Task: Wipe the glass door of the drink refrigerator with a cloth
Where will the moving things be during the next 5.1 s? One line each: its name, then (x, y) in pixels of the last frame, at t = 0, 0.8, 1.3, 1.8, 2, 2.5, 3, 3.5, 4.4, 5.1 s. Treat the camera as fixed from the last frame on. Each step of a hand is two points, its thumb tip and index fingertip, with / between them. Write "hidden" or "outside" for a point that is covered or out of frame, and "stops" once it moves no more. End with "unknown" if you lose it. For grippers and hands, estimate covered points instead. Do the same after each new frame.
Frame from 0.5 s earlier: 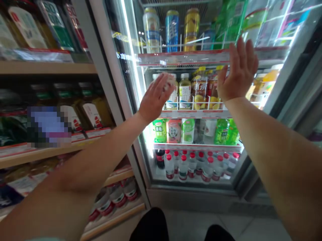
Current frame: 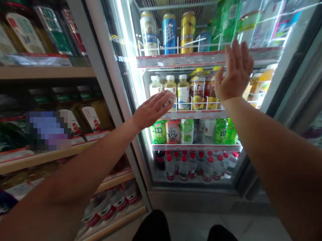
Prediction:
crumpled beige patterned cloth: (168, 100) (174, 83) (192, 91) (199, 99) (181, 62) (185, 68) (198, 83) (203, 53) (243, 50) (192, 47)
left hand: (162, 107)/(175, 102) (170, 94)/(185, 84) (183, 98)/(199, 92) (190, 103)/(204, 101) (176, 80)/(190, 67) (181, 83)/(195, 69) (192, 91)/(205, 85) (196, 65)/(207, 52) (172, 82)/(174, 49) (163, 72)/(136, 41)
right hand: (220, 72)/(226, 46) (220, 72)/(225, 46) (221, 72)/(226, 46) (220, 72)/(226, 47) (221, 71)/(226, 46) (221, 71)/(226, 46) (220, 71)/(226, 47) (213, 74)/(222, 49) (229, 68)/(244, 48) (190, 68)/(185, 46)

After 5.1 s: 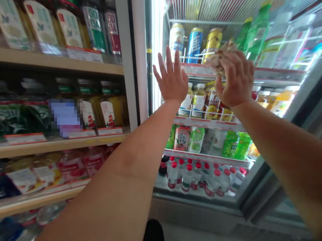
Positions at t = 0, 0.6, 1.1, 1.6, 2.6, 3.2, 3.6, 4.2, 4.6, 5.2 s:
crumpled beige patterned cloth: (225, 58) (248, 56) (247, 58) (258, 59) (244, 83) (296, 86) (312, 95) (294, 102) (262, 101) (244, 95)
left hand: (189, 78)/(175, 47) (186, 72)/(174, 46) (181, 72)/(181, 44) (195, 85)/(206, 69) (191, 84)/(200, 65) (194, 83)/(199, 63) (192, 86)/(202, 62) (191, 84)/(201, 64) (192, 91)/(201, 62) (190, 85)/(200, 64)
right hand: (218, 78)/(217, 57) (232, 68)/(243, 48) (236, 67)/(249, 49) (245, 68)/(261, 53) (237, 95)/(237, 81) (269, 96)/(284, 78) (280, 103)/(300, 83) (279, 108)/(299, 87) (253, 108)/(261, 90) (239, 103)/(243, 85)

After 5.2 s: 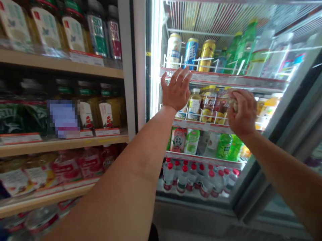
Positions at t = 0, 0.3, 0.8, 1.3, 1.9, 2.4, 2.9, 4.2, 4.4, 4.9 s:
crumpled beige patterned cloth: (232, 101) (214, 109) (212, 106) (226, 87) (226, 87) (220, 82) (210, 95) (253, 100) (264, 102) (243, 102)
right hand: (229, 108)/(231, 93) (212, 117)/(209, 104) (210, 114)/(208, 101) (220, 97)/(221, 80) (220, 95)/(222, 77) (216, 90)/(214, 73) (211, 102)/(206, 88) (245, 105)/(250, 88) (254, 107)/(266, 90) (238, 108)/(243, 91)

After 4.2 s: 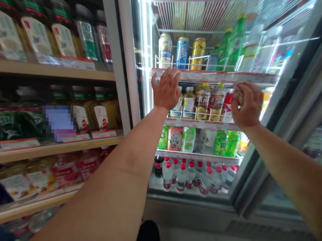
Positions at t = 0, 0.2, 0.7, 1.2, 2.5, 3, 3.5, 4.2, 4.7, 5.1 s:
crumpled beige patterned cloth: (241, 96) (252, 97) (232, 98) (216, 99) (187, 87) (188, 88) (188, 88) (183, 88) (184, 91) (172, 91)
left hand: (176, 88)/(183, 72) (176, 88)/(183, 71) (176, 88)/(182, 72) (177, 89)/(183, 71) (180, 86)/(179, 67) (185, 94)/(192, 81) (181, 96)/(192, 91) (178, 97)/(188, 87) (177, 99)/(187, 94) (166, 99)/(175, 94)
right hand: (235, 102)/(238, 84) (244, 102)/(254, 85) (228, 104)/(231, 88) (213, 106)/(212, 91) (190, 97)/(183, 78) (193, 100)/(191, 80) (218, 106)/(218, 90) stops

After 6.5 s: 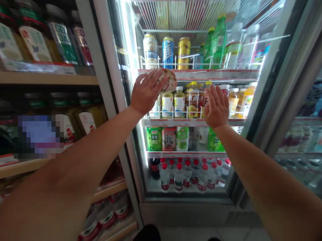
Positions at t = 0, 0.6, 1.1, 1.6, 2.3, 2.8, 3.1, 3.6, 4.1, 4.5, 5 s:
crumpled beige patterned cloth: (166, 80) (168, 82) (174, 88) (169, 81) (181, 80) (191, 80) (179, 71) (184, 73) (195, 88) (186, 88) (174, 103)
left hand: (161, 88)/(169, 79) (160, 90)/(168, 80) (168, 94)/(174, 92) (165, 87)/(168, 79) (175, 85)/(181, 80) (188, 87)/(192, 82) (182, 84)/(184, 73) (184, 87)/(194, 76) (188, 96)/(204, 92) (181, 98)/(194, 93) (169, 112)/(180, 112)

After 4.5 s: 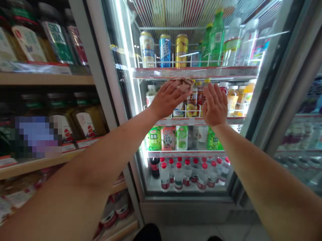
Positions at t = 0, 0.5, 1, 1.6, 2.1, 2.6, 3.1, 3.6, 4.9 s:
crumpled beige patterned cloth: (183, 86) (172, 102) (156, 101) (156, 99) (174, 106) (185, 93) (187, 89) (178, 85) (211, 91)
left hand: (179, 96)/(192, 91) (167, 111)/(178, 111) (154, 112)/(164, 110) (156, 110)/(167, 104) (171, 114)/(180, 113) (178, 105)/(194, 101) (181, 101)/(194, 96) (173, 100)/(185, 89) (172, 99)/(178, 89)
right hand: (206, 103)/(203, 87) (205, 104)/(204, 87) (206, 103)/(204, 87) (205, 103)/(204, 87) (206, 103)/(204, 88) (205, 103)/(204, 87) (206, 103)/(204, 87) (205, 102)/(204, 87) (208, 97)/(209, 82)

